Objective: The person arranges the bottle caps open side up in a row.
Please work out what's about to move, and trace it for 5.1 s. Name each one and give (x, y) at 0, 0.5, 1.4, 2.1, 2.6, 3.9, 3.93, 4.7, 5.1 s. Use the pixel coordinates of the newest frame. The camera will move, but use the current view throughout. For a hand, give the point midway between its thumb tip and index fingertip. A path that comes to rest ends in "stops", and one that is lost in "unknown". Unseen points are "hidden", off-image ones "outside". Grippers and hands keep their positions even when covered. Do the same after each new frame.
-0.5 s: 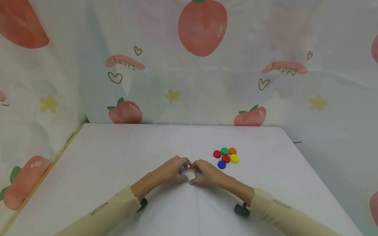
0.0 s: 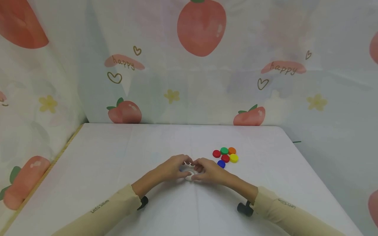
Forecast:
left hand: (198, 168) (203, 160) (216, 159) (224, 161) (227, 163) (229, 165) (229, 165) (225, 162) (222, 161)
right hand: (199, 171) (204, 162) (221, 161) (230, 163) (232, 165) (231, 167) (230, 167) (227, 165) (224, 164)

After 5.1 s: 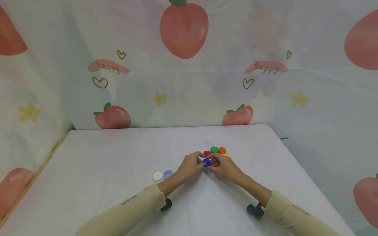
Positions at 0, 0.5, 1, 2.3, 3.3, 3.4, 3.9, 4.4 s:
dark blue bottle cap: (206, 163) (202, 161) (200, 163) (192, 176) stops
left hand: (212, 161) (209, 161) (205, 163) (199, 166) (200, 164) (200, 163) (204, 161) (205, 159)
right hand: (214, 164) (210, 161) (206, 161) (198, 175) (198, 177) (200, 175) (206, 168) (214, 160)

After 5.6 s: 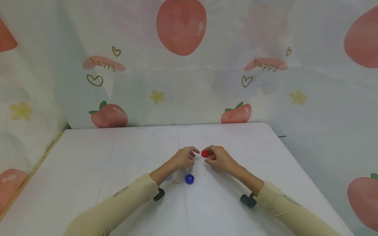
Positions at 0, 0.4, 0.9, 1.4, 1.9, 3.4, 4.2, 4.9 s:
left hand: (203, 157) (204, 158) (208, 155) (207, 153) (207, 153) (209, 151) (210, 151) (210, 156)

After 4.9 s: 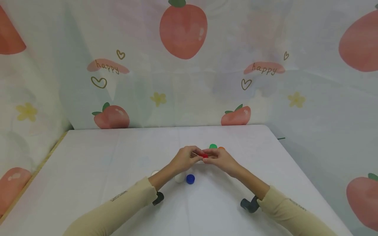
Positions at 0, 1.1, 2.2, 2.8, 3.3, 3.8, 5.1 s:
red bottle cap: (204, 156) (202, 170) (200, 178) stops
left hand: (210, 156) (209, 169) (208, 177) (208, 170) (207, 159) (211, 154) (216, 147)
right hand: (208, 156) (209, 172) (207, 179) (208, 175) (217, 163) (222, 152) (222, 147)

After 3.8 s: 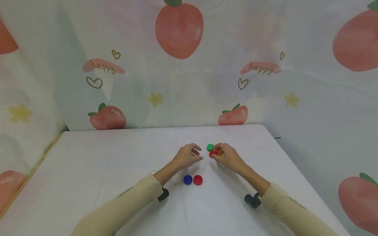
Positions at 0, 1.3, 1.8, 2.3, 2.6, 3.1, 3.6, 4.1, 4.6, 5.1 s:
green bottle cap: (210, 147) (211, 147) (211, 148) (210, 148) (210, 148) (208, 148) (205, 147) (201, 147) (196, 145) (189, 144)
left hand: (208, 154) (213, 147) (213, 148) (213, 147) (212, 146) (211, 147) (210, 146) (207, 145) (204, 143) (195, 140)
right hand: (219, 152) (219, 147) (219, 148) (217, 147) (216, 149) (215, 148) (212, 148) (208, 145) (205, 143) (197, 145)

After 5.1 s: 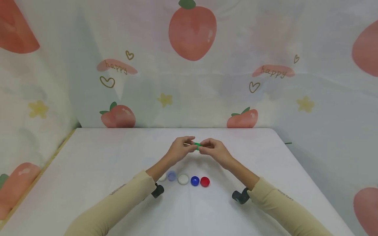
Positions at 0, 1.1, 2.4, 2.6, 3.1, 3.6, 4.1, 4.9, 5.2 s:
green bottle cap: (198, 146) (181, 152) (151, 170) (148, 173) (146, 177) stops
left hand: (204, 142) (188, 151) (160, 169) (157, 172) (154, 175) (156, 175) (157, 169) (178, 156) (187, 155)
right hand: (206, 147) (191, 152) (185, 159) (184, 160) (186, 159) (191, 158) (195, 159) (200, 159) (203, 159)

